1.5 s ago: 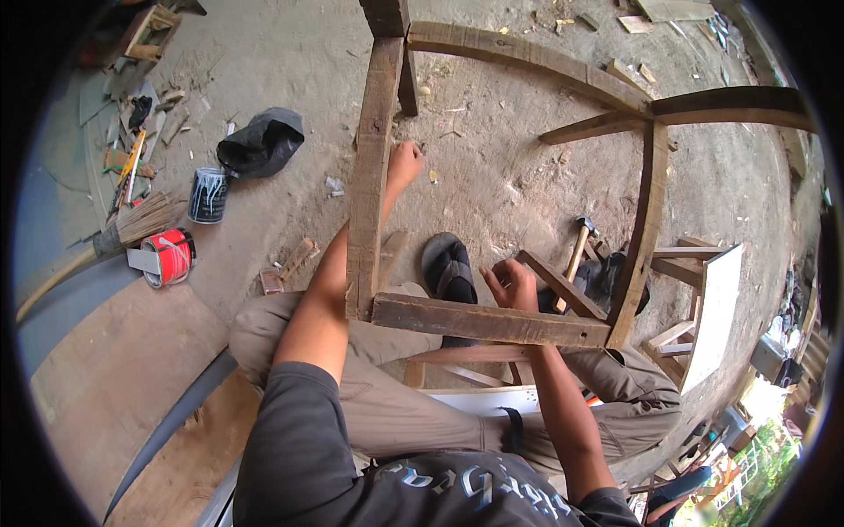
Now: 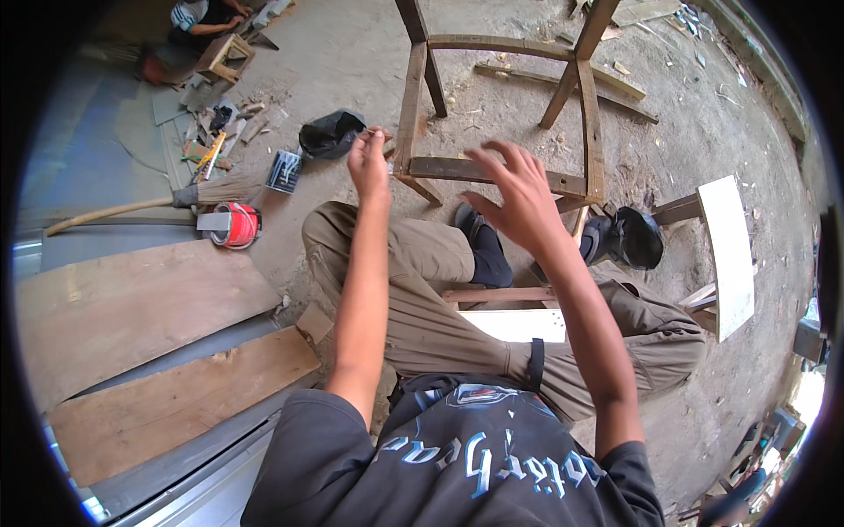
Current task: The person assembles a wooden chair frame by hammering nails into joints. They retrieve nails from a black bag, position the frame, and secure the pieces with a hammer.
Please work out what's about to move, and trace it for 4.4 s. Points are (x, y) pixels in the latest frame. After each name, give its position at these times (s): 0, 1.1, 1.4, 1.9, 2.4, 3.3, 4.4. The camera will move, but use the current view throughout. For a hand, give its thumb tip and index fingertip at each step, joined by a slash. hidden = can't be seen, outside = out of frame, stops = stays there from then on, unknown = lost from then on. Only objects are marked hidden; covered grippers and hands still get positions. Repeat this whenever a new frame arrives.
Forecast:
claw hammer with wooden handle: (580, 224) (580, 224) (580, 224) (580, 224) (585, 213) (689, 204) (709, 312)
metal nail: (378, 133) (387, 136) (393, 130) (523, 234) (546, 234) (638, 238) (618, 258)
left hand: (375, 133)/(377, 129) (379, 133)/(389, 131) (395, 133)/(398, 128) (528, 242)/(526, 231) (543, 229)/(546, 227) (636, 225)/(638, 223) (619, 247)/(617, 242)
right hand: (475, 192)/(479, 158) (464, 180)/(457, 156) (465, 175)/(465, 151) (531, 232)/(534, 228) (573, 224)/(583, 225) (670, 219)/(668, 221) (702, 283)/(700, 294)

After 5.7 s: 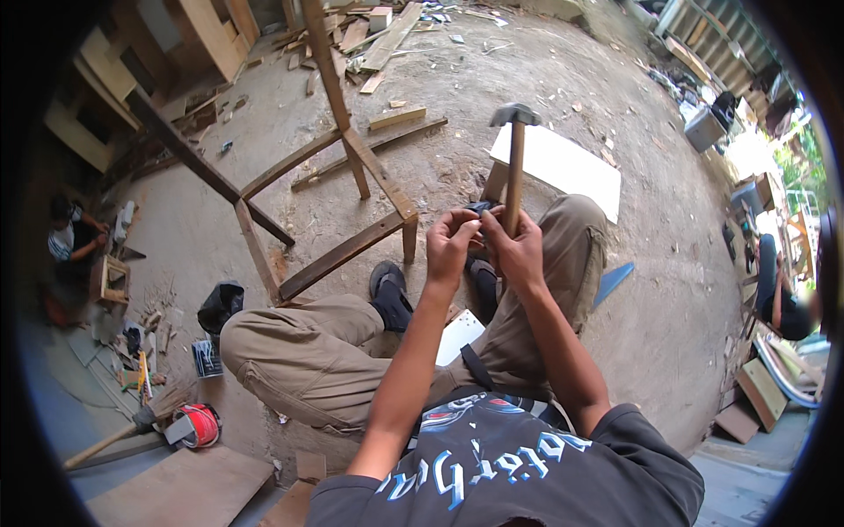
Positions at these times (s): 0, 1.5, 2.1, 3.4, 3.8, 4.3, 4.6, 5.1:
claw hammer with wooden handle: (514, 178) (605, 233) (607, 262) (593, 233) (593, 218) (579, 207) stops
metal nail: (480, 217) hidden (564, 193) stops
left hand: (474, 220)/(475, 215) (547, 191)/(544, 190) (559, 192)/(560, 186) (560, 200)/(562, 186) stops
right hand: (489, 215)/(490, 217) (583, 233)/(575, 236) (590, 265)/(585, 273) (578, 243)/(570, 254) (582, 226)/(572, 236) (573, 217)/(566, 232) stops

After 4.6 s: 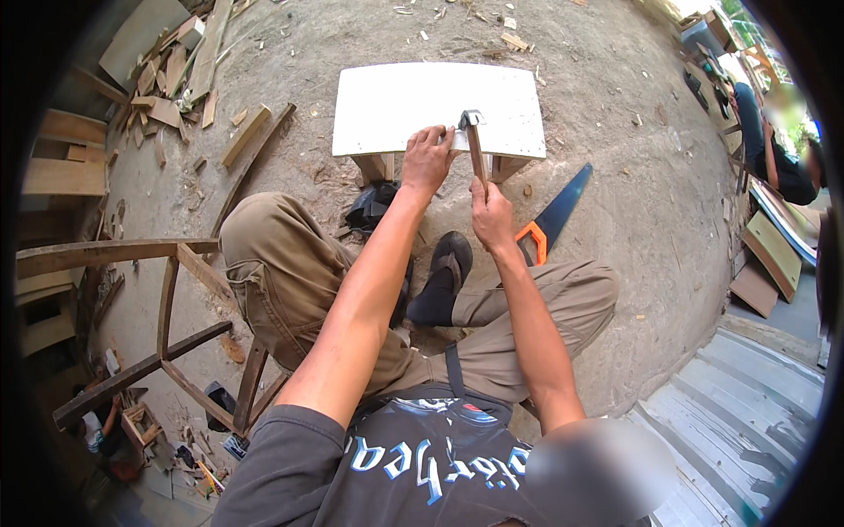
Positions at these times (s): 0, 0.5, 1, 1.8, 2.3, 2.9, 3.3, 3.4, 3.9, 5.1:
claw hammer with wooden handle: (477, 163) (482, 158) (483, 163) (476, 162) (475, 164) (479, 164) (501, 164) (505, 169) (509, 163) (205, 357)
metal nail: (454, 130) (458, 128) (456, 130) (452, 133) (450, 131) (453, 133) (457, 132) (457, 128) (452, 93) (209, 407)
left hand: (458, 152)/(451, 129) (457, 152)/(450, 127) (457, 153)/(448, 128) (453, 152)/(446, 131) (453, 152)/(445, 132) (452, 152)/(445, 131) (453, 139)/(444, 132) (451, 132)/(444, 130) (449, 105)/(451, 103) (195, 407)/(185, 394)
right hand: (476, 180)/(478, 193) (478, 176)/(479, 188) (480, 177)/(484, 193) (472, 180)/(475, 194) (475, 178)/(478, 192) (479, 177)/(482, 192) (495, 176)/(490, 195) (500, 183)/(491, 202) (486, 169)/(486, 180) (210, 378)/(233, 374)

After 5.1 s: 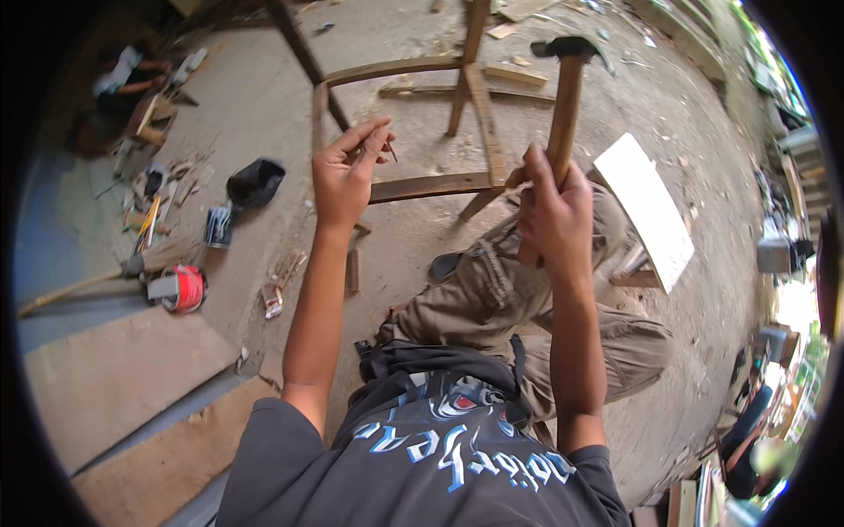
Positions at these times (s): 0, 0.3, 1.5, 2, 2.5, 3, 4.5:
claw hammer with wooden handle: (559, 142) (399, 179) (338, 175) (467, 123) (584, 184) (586, 198) (657, 203)
metal nail: (392, 150) (310, 190) hidden hidden hidden (495, 151) hidden
left hand: (387, 131)/(387, 115) (307, 185)/(300, 172) (334, 200)/(334, 200) (332, 187)/(316, 178) (494, 204)/(476, 143) (488, 148)/(493, 135) (423, 150)/(410, 153)
right hand: (535, 149)/(526, 171) (383, 214)/(399, 210) (351, 208)/(365, 192) (448, 165)/(462, 161) (557, 174)/(556, 180) (557, 189)/(556, 194) (627, 168)/(642, 165)

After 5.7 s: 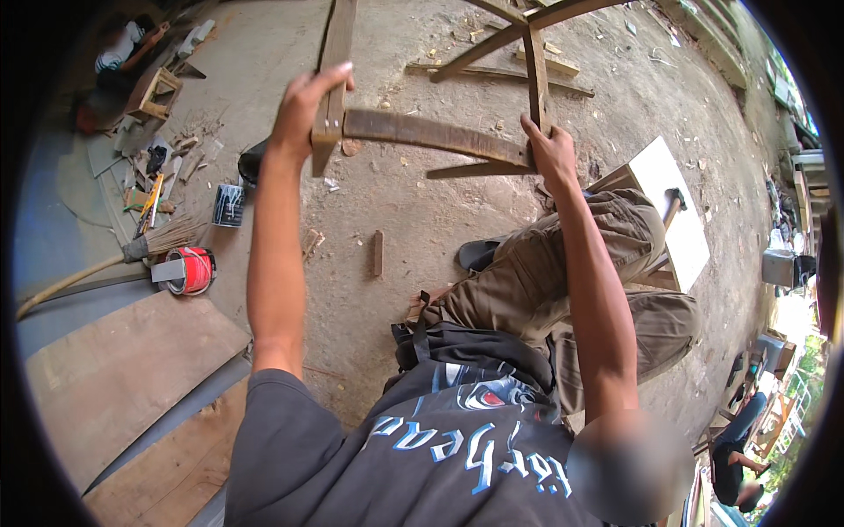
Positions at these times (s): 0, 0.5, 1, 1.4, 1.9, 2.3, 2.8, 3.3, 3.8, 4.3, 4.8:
wooden chair frame: (442, 72) (426, 98) (423, 112) stops
claw hammer with wooden handle: (669, 220) (669, 220) (669, 220) (669, 220) (669, 220) (669, 220) (669, 220) (669, 220) (669, 225) (658, 214) (626, 150)
metal nail: hidden hidden hidden hidden hidden hidden hidden hidden (401, 112) outside (394, 159)
left hand: (349, 68)/(352, 87) (422, 123)/(401, 125) (423, 137)/(402, 139) (427, 121)/(403, 135) (418, 135)/(397, 142) (416, 137)/(395, 142) (416, 136)/(395, 142) (401, 122)/(398, 125) (396, 108)/(393, 97) outside (400, 159)/(395, 157)
right hand: (522, 121)/(527, 140) (453, 129)/(452, 147) (452, 144)/(452, 128) (413, 186)/(419, 162) (411, 190)/(417, 175) (411, 190)/(414, 175) (411, 190)/(414, 175) (440, 172)/(443, 162) (676, 188)/(692, 201) (654, 209)/(665, 222) (627, 153)/(622, 155)

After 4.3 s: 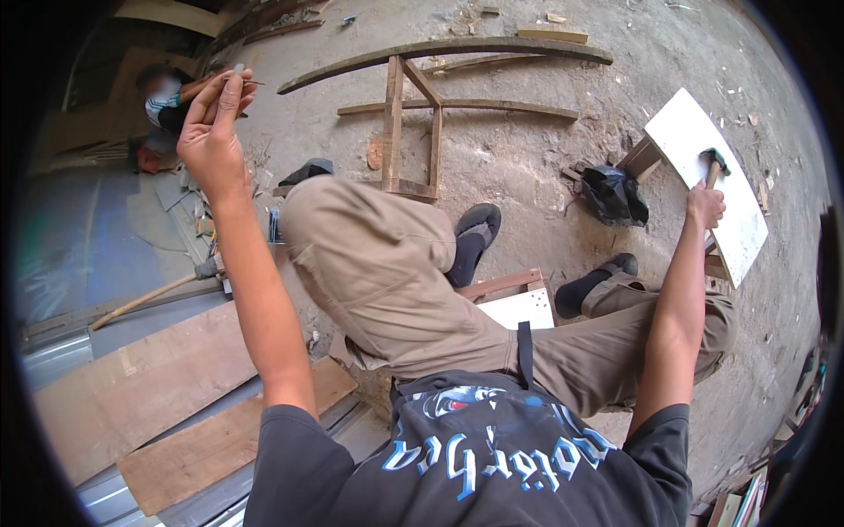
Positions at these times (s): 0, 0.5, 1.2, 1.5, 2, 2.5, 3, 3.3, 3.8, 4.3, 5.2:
claw hammer with wooden handle: (708, 187) (636, 112) (573, 148) (570, 150) (557, 147) (545, 148) (528, 149) (523, 151) (517, 153) (468, 178) (421, 177)
metal nail: (253, 82) (382, 172) (391, 176) (392, 177) (379, 174) (378, 175) (381, 174) (383, 174) (385, 175) (388, 174) (394, 169)
left hand: (238, 82)/(238, 73) (386, 172)/(385, 170) (395, 180)/(390, 177) (396, 181)/(390, 178) (383, 178)/(380, 177) (380, 178)/(376, 175) (381, 177)/(375, 174) (382, 177)/(375, 174) (381, 178)/(376, 173) (382, 176)/(379, 172) (395, 174)/(387, 172)
right hand: (701, 182)/(716, 197) (634, 116)/(635, 120) (571, 139)/(574, 142) (566, 142)/(570, 144) (553, 142)/(559, 142) (538, 144)/(545, 144) (521, 150)/(529, 146) (516, 152)/(523, 148) (505, 155)/(516, 152) (457, 183)/(466, 173) (418, 197)/(421, 176)

